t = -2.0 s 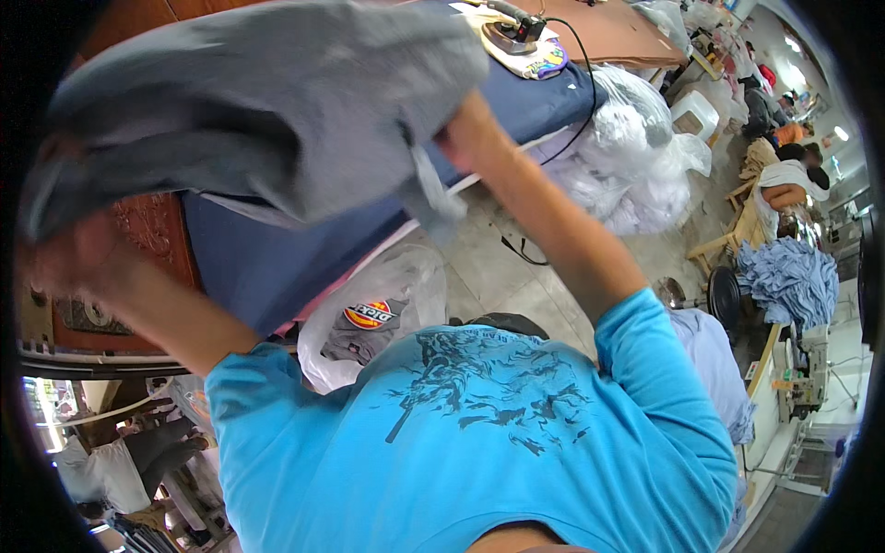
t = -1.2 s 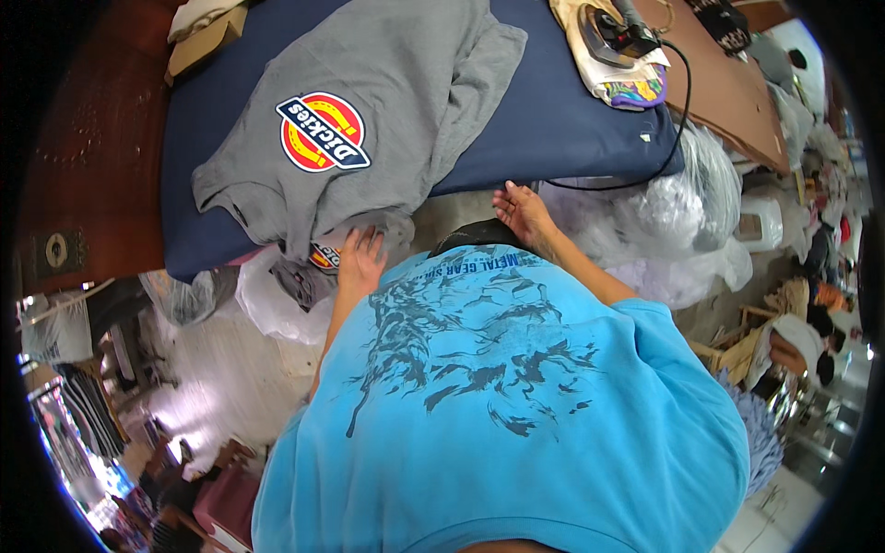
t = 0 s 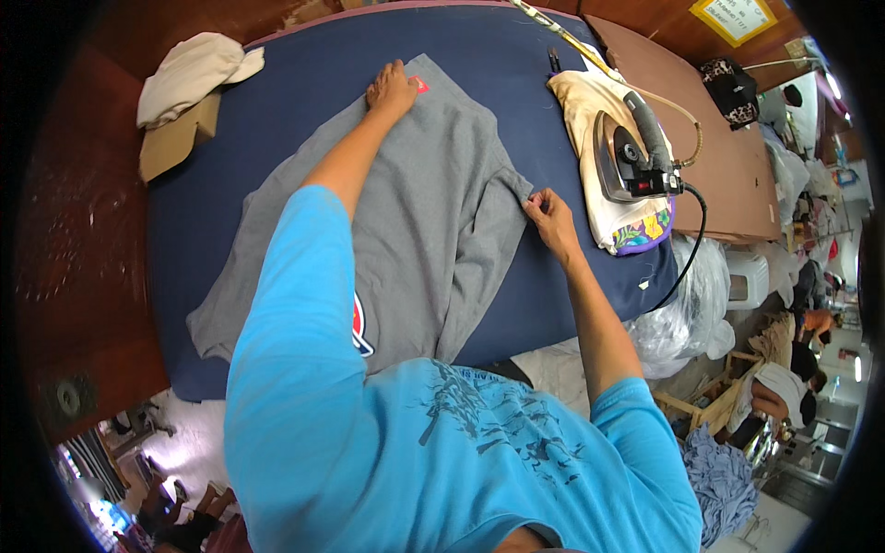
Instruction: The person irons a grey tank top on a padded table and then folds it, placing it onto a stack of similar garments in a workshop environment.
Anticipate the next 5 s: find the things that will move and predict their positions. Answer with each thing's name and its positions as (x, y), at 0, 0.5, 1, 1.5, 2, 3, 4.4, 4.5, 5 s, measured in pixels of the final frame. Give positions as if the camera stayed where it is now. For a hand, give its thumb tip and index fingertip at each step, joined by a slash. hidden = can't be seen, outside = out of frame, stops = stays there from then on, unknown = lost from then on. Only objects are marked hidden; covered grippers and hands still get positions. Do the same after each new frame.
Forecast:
grey Dickies tank top: (394, 228) (419, 229) (589, 528) (509, 450) (455, 460) (397, 231) (414, 275) (413, 274) (420, 291)
left hand: (419, 83)/(400, 68) (365, 39)/(363, 39) unknown
right hand: (524, 205)/(533, 194) (575, 281)/(574, 261) (845, 370)/(853, 352) (718, 382)/(728, 374) (688, 390)/(701, 374) (512, 84)/(519, 66) (556, 275)/(568, 281) (553, 277)/(566, 281) (567, 295)/(580, 302)

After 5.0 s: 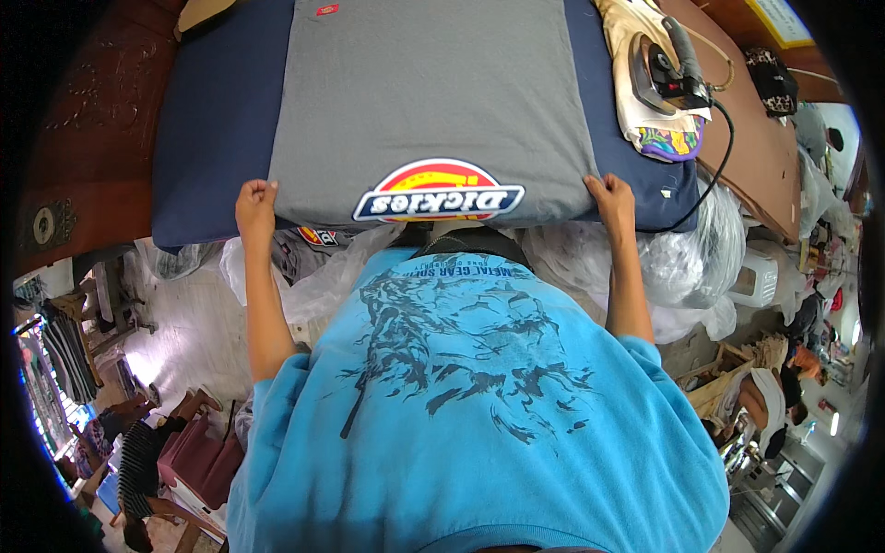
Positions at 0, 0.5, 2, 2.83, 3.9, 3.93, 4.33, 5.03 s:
grey Dickies tank top: (436, 124) (402, 85) stops
steam iron: (668, 73) (668, 73) (668, 73) (665, 71) outside outside outside outside
left hand: (275, 182)/(266, 187) (313, 165)/(294, 140) (331, 22)/(311, 3) (373, 29)/(353, 12) (291, 29)/(263, 30) (290, 29)/(264, 30) (331, 3)/outside (308, 9)/(306, 18)
right hand: (587, 181)/(599, 195) (542, 157)/(564, 129) (600, 30)/(614, 9) (660, 45)/(666, 25) outside outside outside outside

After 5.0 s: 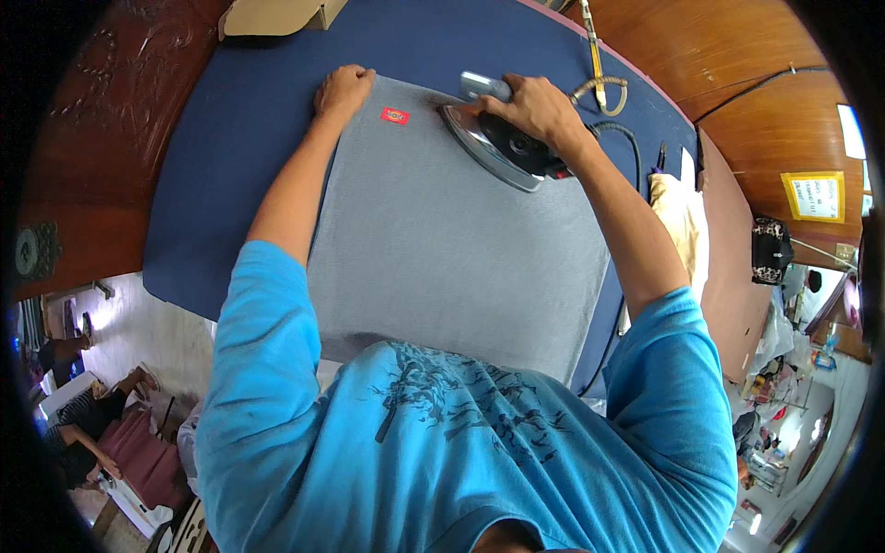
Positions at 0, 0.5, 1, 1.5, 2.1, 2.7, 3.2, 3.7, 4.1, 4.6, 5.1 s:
steam iron: (507, 142) (425, 137) (390, 215) (349, 260) (343, 311) (457, 312) (551, 359) (539, 270) (579, 178) (490, 139) (421, 104)
left hand: (371, 74)/(364, 80) (366, 76)/(356, 81) (286, 230)/(281, 223) (296, 322)/(287, 327) (289, 330)/(286, 327) (336, 295)/(309, 270) (327, 293)/(301, 267) (330, 303)/(301, 277) (403, 130)/(396, 95) (382, 93)/(375, 68) (292, 82)/(295, 62)
right hand: (480, 100)/(506, 89) (384, 110)/(413, 92) (353, 231)/(353, 182) (317, 277)/(318, 227) (323, 332)/(319, 288) (439, 323)/(444, 277) (552, 367)/(566, 338) (526, 232)/(549, 219) (577, 133)/(591, 131) (459, 105)/(477, 90) (376, 65)/(400, 47)

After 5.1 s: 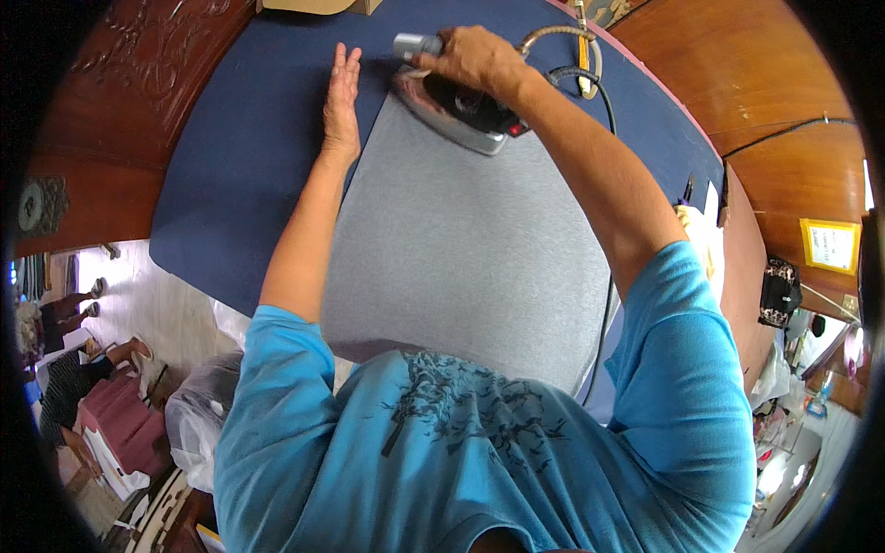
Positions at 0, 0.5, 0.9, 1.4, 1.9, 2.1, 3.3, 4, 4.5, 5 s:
steam iron: (456, 104) (471, 113) (587, 184) (613, 198) (595, 229) (576, 317) (592, 377) (619, 192) (651, 221) (528, 147)
left hand: (326, 65)/(330, 45) (359, 63)/(366, 43) (433, 98)/(423, 71) (426, 95)/(412, 63) (440, 93)/(439, 56) (580, 188)/(600, 181) (630, 234)/(644, 202) (429, 99)/(439, 74) unknown
right hand: (413, 59)/(439, 43) (433, 71)/(458, 57) (580, 146)/(600, 132) (609, 177)/(622, 153) (595, 190)/(611, 188) (585, 296)/(605, 305) (610, 359)/(620, 364) (620, 146)/(631, 141) (653, 198)/(665, 184) (498, 112)/(519, 95)

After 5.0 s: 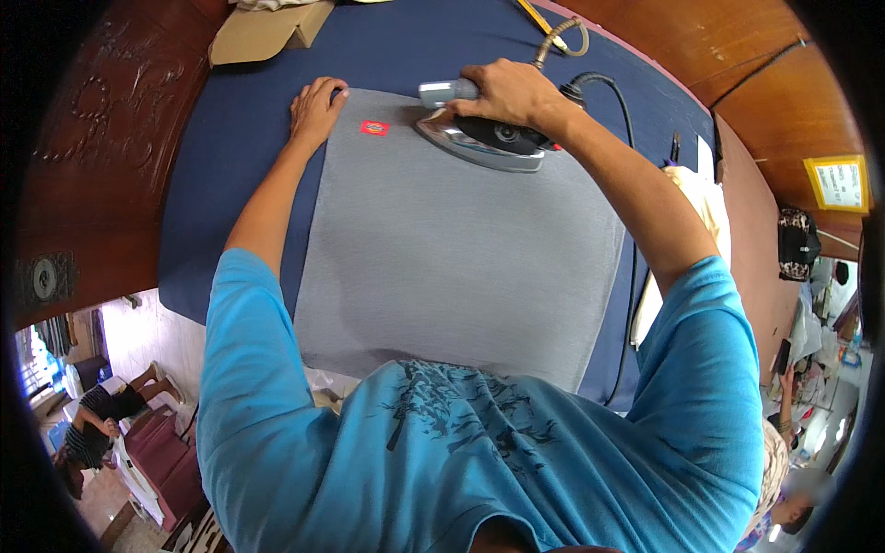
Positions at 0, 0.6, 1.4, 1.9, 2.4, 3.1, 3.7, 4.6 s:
steam iron: (487, 134) (397, 139) (394, 148) (533, 184) (637, 172) (513, 293) (691, 330) (715, 293)
left hand: (344, 92)/(341, 83) (351, 86)/(348, 84) (285, 106)/(291, 98) (383, 120)/(368, 95) (377, 119)/(360, 91) (364, 122)/(351, 93) (341, 273)/(316, 246) (340, 341)/(333, 333)
right hand: (447, 106)/(470, 85) (354, 133)/(374, 104) (343, 149)/(364, 117) (494, 150)/(522, 137) (624, 136)/(635, 127) (468, 301)/(477, 270) (705, 300)/(720, 286) (325, 289)/(302, 283)

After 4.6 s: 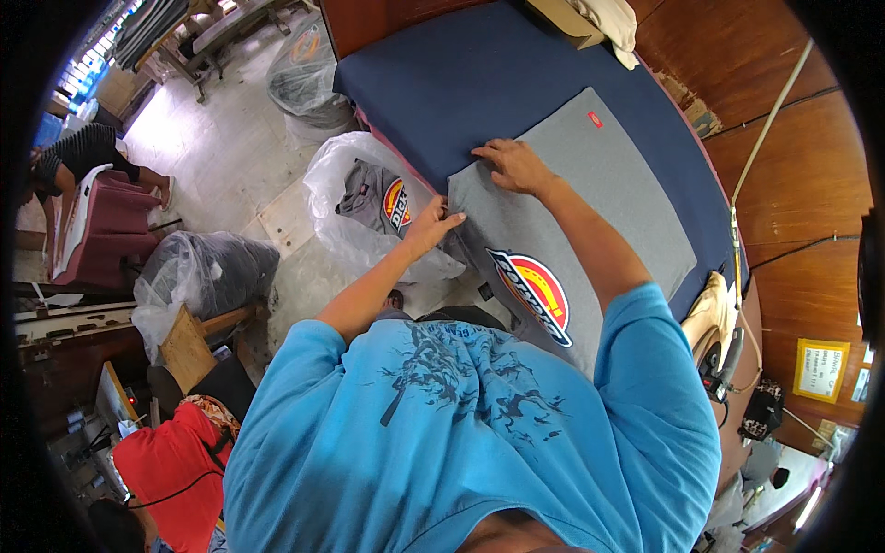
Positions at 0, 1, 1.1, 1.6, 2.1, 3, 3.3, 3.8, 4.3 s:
grey Dickies tank top: (560, 242) (645, 188) (650, 221) (703, 188) (606, 252) (572, 263) (570, 260) (556, 265) (555, 266)
left hand: (462, 215)/(452, 210) (495, 85)/(518, 87) (518, 61)/(549, 66) outside/(678, 2) (536, 129)/(539, 160) (481, 183)/(480, 162) (496, 172)/(492, 148) (610, 134)/(615, 124) (603, 129)/(594, 117)
right hand: (493, 170)/(480, 153) (860, 279)/(856, 251) (841, 322)/(838, 301) (824, 302)/(832, 282) (687, 358)/(683, 346) (623, 377)/(634, 381) (616, 354)/(631, 355) (685, 256)/(693, 257) (681, 248)/(681, 251)

